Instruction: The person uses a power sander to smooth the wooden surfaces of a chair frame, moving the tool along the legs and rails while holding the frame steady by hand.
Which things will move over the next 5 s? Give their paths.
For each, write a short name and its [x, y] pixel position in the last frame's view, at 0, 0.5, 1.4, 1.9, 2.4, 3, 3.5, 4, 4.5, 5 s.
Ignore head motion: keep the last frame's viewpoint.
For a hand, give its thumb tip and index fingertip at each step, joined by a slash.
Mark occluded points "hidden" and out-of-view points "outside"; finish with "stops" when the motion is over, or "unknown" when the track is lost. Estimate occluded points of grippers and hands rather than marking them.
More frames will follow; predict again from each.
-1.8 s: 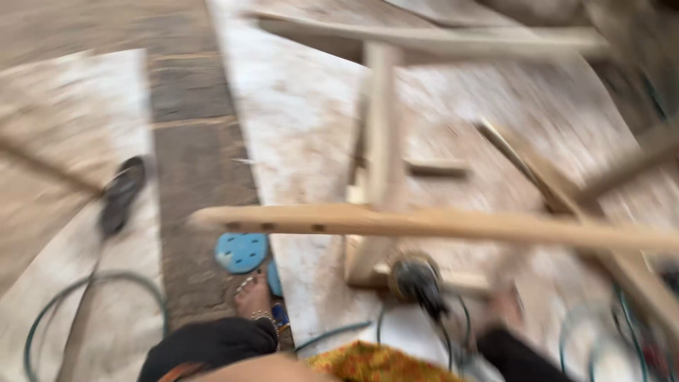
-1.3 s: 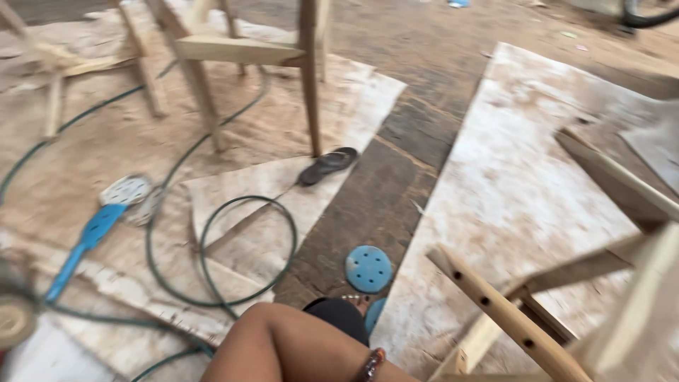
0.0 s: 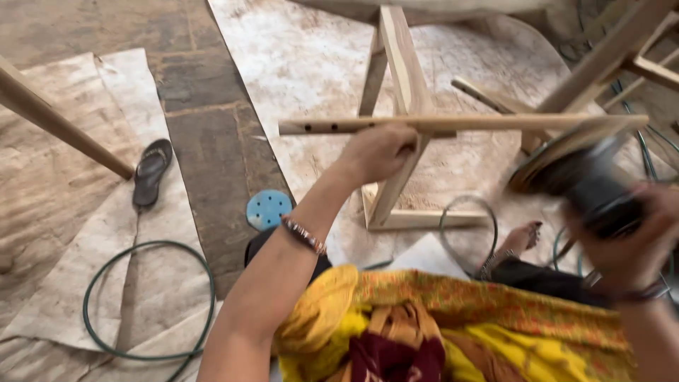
wooden chair frame: [408, 95] [401, 93] [399, 55] [391, 44] [391, 47] [401, 70] [397, 112] [426, 102] [423, 98] [422, 97]
black orbital power sander: [584, 180] outside outside outside outside [392, 22] [407, 72] [406, 64] [400, 60] [409, 58]
left hand: [411, 150]/[410, 150] [382, 114]/[380, 111] [375, 117]/[356, 139] [373, 125]/[352, 142] [369, 119]/[350, 139] [366, 111]/[349, 122] [345, 111]/[334, 103] [383, 108]/[383, 81] [376, 98]/[377, 67] [370, 100]/[378, 61]
right hand: [569, 219]/[629, 200] [543, 58]/[576, 1] [389, 0]/outside outside outside [384, 19]/outside [404, 70]/[410, 35] [398, 58]/[404, 25] [398, 60]/[409, 28] [409, 62]/[420, 24]

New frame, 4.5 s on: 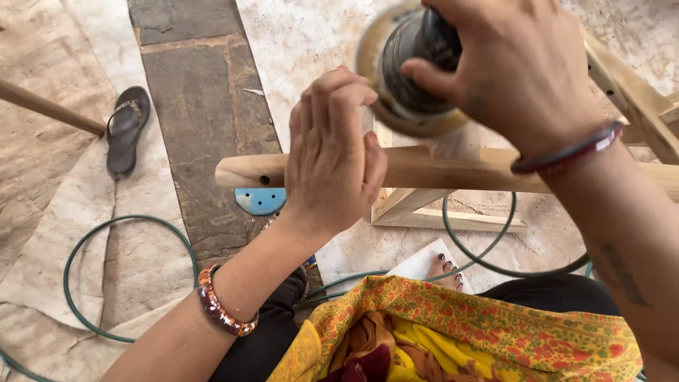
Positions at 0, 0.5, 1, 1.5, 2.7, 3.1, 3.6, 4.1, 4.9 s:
wooden chair frame: [440, 159] [440, 157] [433, 162] [427, 164] [455, 171] [464, 162] [455, 169] [444, 175] [446, 62]
black orbital power sander: [419, 66] [432, 69] [418, 74] [431, 84] [474, 84] [487, 76] [497, 92] [439, 97] outside
left hand: [365, 138]/[366, 98] [356, 138]/[368, 89] [356, 141]/[367, 95] [360, 141]/[372, 93] [359, 153]/[385, 112] [365, 162]/[390, 125] [356, 151]/[378, 111] [372, 153]/[383, 117] [403, 174]/[392, 171]
right hand: [414, 68]/[441, 8] [432, 77]/[460, 10] [412, 85]/[445, 22] [426, 94]/[460, 27] [463, 86]/[512, 17] [468, 85]/[523, 21] [486, 91]/[538, 18] [418, 95]/[446, 26] outside

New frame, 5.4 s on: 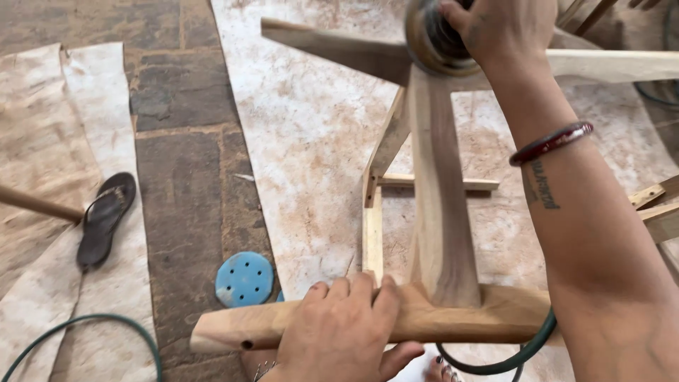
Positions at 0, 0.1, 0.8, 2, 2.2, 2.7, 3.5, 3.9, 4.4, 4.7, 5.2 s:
wooden chair frame: [438, 186] [444, 188] [436, 190] [440, 193] [441, 190] [442, 190] [435, 190] [434, 188] [447, 190] [446, 195] [451, 202]
black orbital power sander: [465, 39] [472, 34] [659, 61] [529, 78] [515, 74] [519, 72] [637, 66] [614, 61] [533, 71] [505, 77] [484, 49]
left hand: [419, 356]/[380, 286] [415, 360]/[379, 287] [371, 340]/[370, 287] [374, 371]/[364, 300] [374, 366]/[367, 297] [372, 366]/[366, 297] [370, 366]/[361, 292] [373, 371]/[361, 289] [381, 370]/[375, 293] [381, 372]/[373, 299] [391, 339]/[392, 308]

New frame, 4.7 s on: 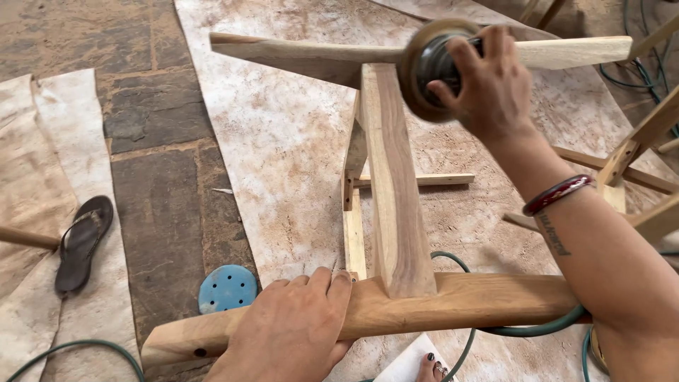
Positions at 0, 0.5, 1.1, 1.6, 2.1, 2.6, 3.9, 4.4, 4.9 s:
wooden chair frame: [395, 180] [396, 186] [365, 194] [375, 188] [371, 201] [357, 178] [392, 185] [388, 180] [407, 199]
black orbital power sander: [446, 68] [423, 44] [256, 37] [288, 34] [288, 59] [224, 56] [550, 43] [572, 46] [468, 117]
left hand: [343, 357]/[333, 288] [351, 324]/[352, 294] [361, 316]/[353, 299] [351, 316]/[345, 290] [340, 310]/[338, 284] [340, 301]/[340, 278] [338, 312]/[336, 280] [340, 328]/[333, 279] [367, 322]/[347, 288]
right hand: [435, 85]/[455, 47] [414, 37]/outside [235, 25]/outside [286, 45]/[292, 6] [283, 81]/[281, 47] [218, 68]/[207, 34] [539, 21]/outside [579, 36]/[641, 3] [464, 116]/[485, 71]

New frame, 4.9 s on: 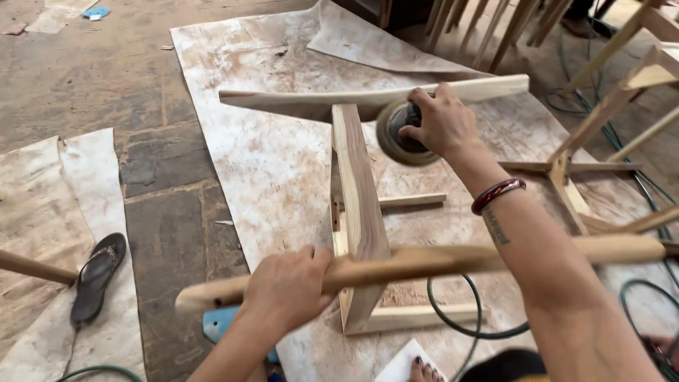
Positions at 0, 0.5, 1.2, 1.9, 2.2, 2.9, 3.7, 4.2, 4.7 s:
wooden chair frame: [359, 191] [348, 197] [352, 203] [358, 197] [356, 192] [353, 191] [348, 195] [343, 200] [369, 195]
black orbital power sander: [408, 129] [588, 184] [465, 253] [506, 225] [520, 238] [565, 209] [582, 224] [613, 194] [463, 250]
left hand: [335, 291]/[318, 267] [326, 280]/[306, 255] [321, 276]/[306, 256] [320, 284]/[309, 263] [320, 280]/[309, 260] [311, 284]/[309, 265] [305, 284]/[310, 256] [307, 290]/[309, 266] [303, 258]/[287, 236]
right hand: [405, 128]/[415, 94] [586, 185]/[634, 142] [457, 279]/[478, 251] [486, 218]/[501, 184] [516, 254]/[543, 224] [553, 206]/[576, 175] [566, 244]/[612, 238] [602, 184]/[632, 150] [458, 280]/[473, 241]

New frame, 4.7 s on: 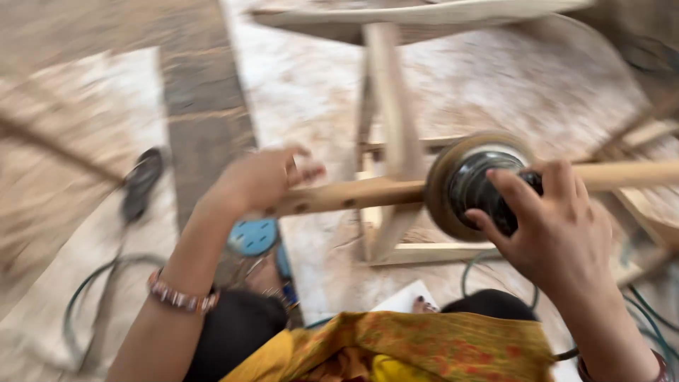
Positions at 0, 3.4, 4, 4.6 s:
wooden chair frame: [395, 127] [426, 125] [368, 124] [345, 143]
left hand: [319, 180]/[307, 162] [357, 266]/[355, 234] [371, 202]/[367, 196] [332, 84]/[330, 101]
right hand: [473, 219]/[497, 180] [598, 158]/[614, 139] outside [676, 283]/[671, 279]

